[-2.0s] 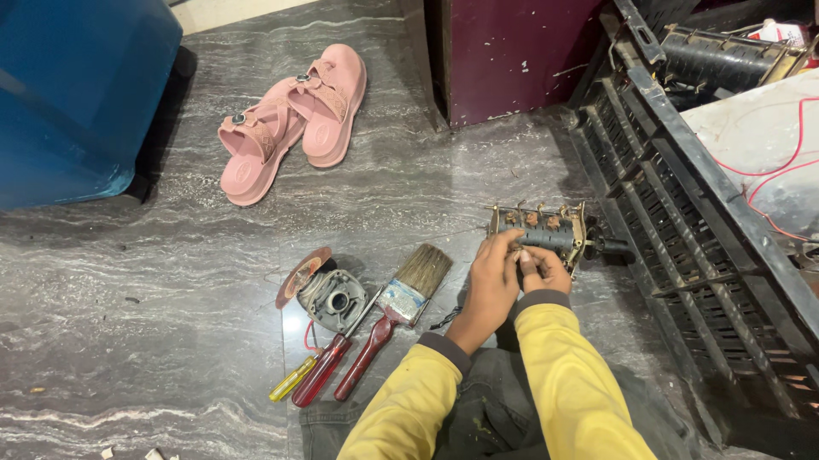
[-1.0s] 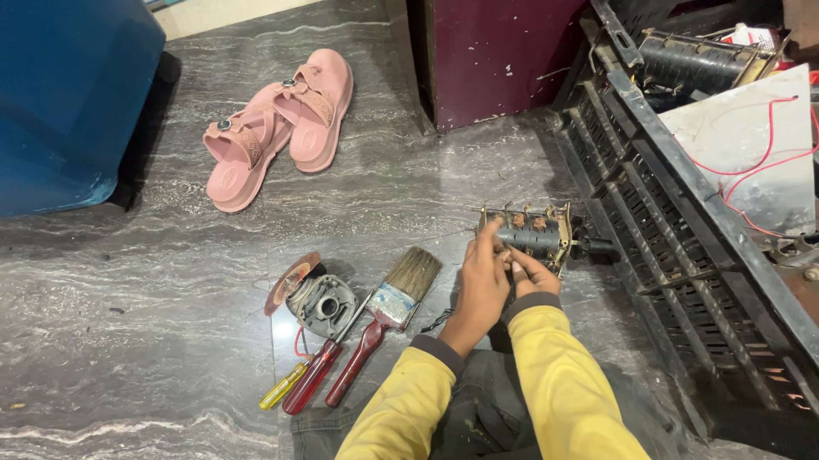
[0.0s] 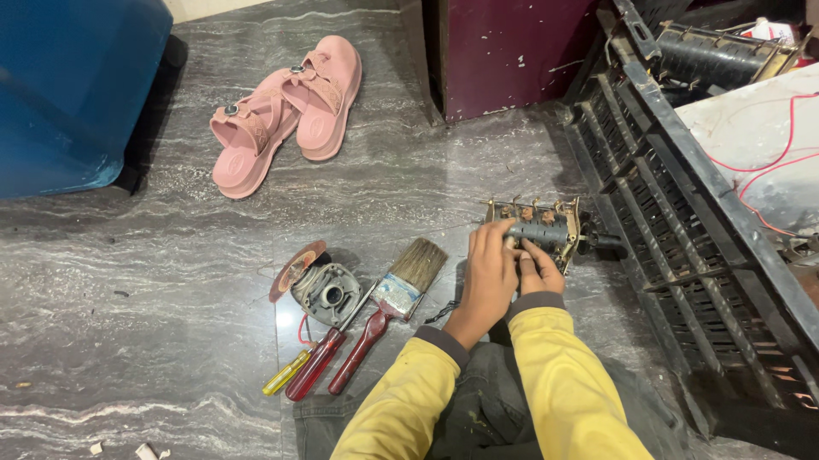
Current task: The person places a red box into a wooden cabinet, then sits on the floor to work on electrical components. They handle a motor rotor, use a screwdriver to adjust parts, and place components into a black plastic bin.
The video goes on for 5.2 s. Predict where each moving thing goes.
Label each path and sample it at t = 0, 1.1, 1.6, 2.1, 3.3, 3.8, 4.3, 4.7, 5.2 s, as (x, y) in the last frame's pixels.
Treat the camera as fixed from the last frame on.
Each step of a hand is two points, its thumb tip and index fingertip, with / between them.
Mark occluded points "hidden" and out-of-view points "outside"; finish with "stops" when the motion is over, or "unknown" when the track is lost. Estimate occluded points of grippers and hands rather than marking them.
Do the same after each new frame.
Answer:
red-handled screwdriver: (324, 354) (324, 354) (324, 354) (324, 354) (350, 347) (366, 328) (406, 301) (423, 280) (427, 275)
small yellow screwdriver: (288, 372) (288, 372) (288, 372) (262, 400) (259, 380) (274, 384) stops
left hand: (508, 242)/(509, 220) (506, 255)/(514, 217) (375, 327)/(365, 300) (307, 378)/(276, 325) (328, 367)/(314, 328) (340, 325)/(307, 301) (347, 281)/(324, 268) (378, 265)/(360, 252) (383, 262)/(368, 251)
right hand: (524, 255)/(522, 239) (520, 257)/(518, 235) (510, 245)/(514, 235) stops

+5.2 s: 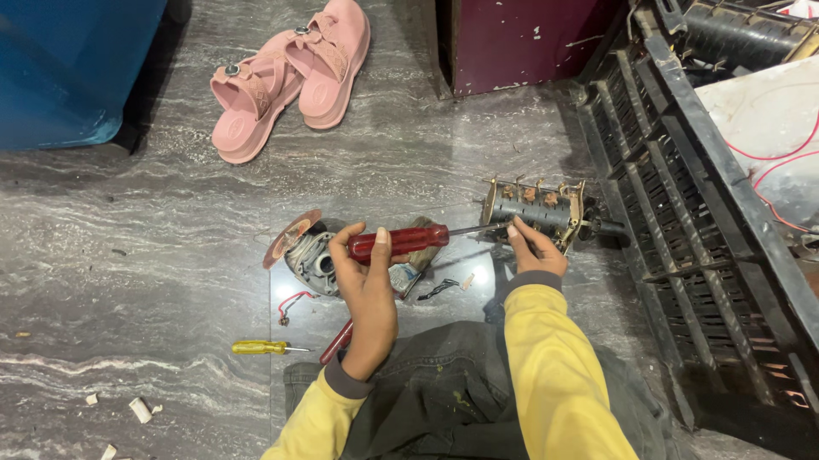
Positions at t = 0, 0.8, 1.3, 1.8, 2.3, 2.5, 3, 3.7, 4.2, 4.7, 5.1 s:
red-handled screwdriver: (409, 240) (420, 215) (417, 215) (417, 214) (423, 212) (426, 211) (426, 208) (426, 209) (425, 213) (424, 226) (424, 222)
left hand: (379, 235)/(365, 224) (388, 226)/(371, 190) (378, 225)/(362, 192) (372, 224)/(364, 196) (371, 223)/(369, 197) (375, 216)/(373, 196) (378, 208)/(367, 184) (373, 211)/(362, 184) (376, 213)/(365, 189) (377, 223)/(366, 201) (376, 224)/(368, 199)

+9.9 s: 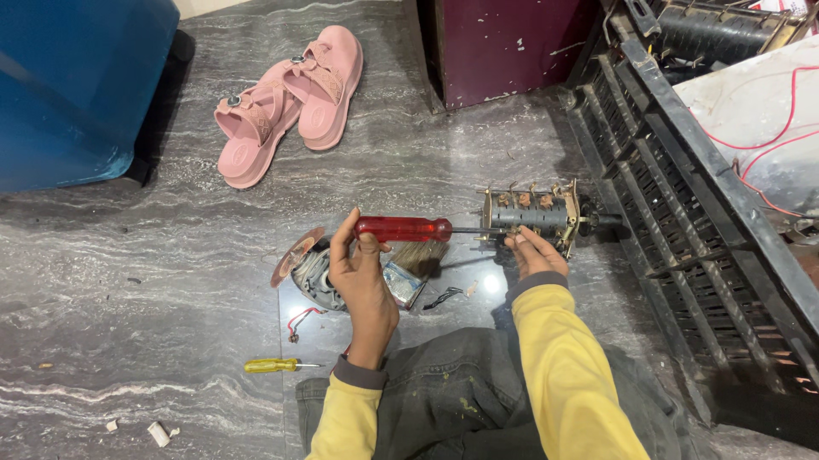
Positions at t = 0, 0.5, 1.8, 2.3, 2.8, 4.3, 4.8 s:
red-handled screwdriver: (417, 229) (417, 230) (417, 230) (416, 227) (418, 229) (424, 249) (358, 249)
left hand: (370, 232)/(358, 210) (368, 229)/(357, 212) (369, 233)/(359, 214) (365, 233)/(357, 212) (364, 236)/(361, 214) (357, 239)/(380, 223) (308, 244)/(316, 224)
right hand: (520, 239)/(522, 228) (520, 238)/(522, 227) (516, 241)/(522, 228) (523, 235)/(522, 229) (537, 229)/(526, 232) (528, 233)/(520, 234) (594, 256)/(555, 254)

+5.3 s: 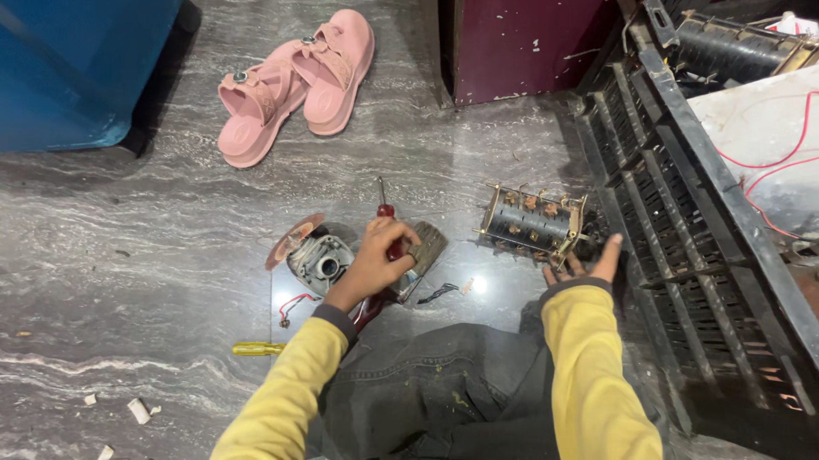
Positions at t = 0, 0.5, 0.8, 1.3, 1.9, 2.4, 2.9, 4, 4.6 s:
black cylindrical rotary switch: (536, 225) (538, 227) (526, 230) (483, 256) (477, 270) (484, 277) (484, 279) (483, 288) (481, 287)
red-handled screwdriver: (385, 217) (367, 224) stops
small yellow screwdriver: (260, 349) (260, 349) (262, 346) (266, 344) (302, 303) (501, 256) (517, 243) hidden hidden
left hand: (408, 260)/(412, 246) (352, 290)/(364, 267) (306, 327)/(312, 296) (245, 370)/(250, 342) (298, 326)/(286, 295) (452, 287)/(487, 244) (486, 258)/(511, 235) (536, 248)/(566, 242) (537, 249)/(573, 249)
right hand: (625, 239)/(605, 254) (620, 242)/(593, 248) (589, 250)/(595, 243) (548, 274)/(557, 227) (544, 269)/(546, 235) (548, 271)/(543, 239) (547, 269)/(541, 239) (549, 242)/(547, 226) (547, 241)/(544, 226)

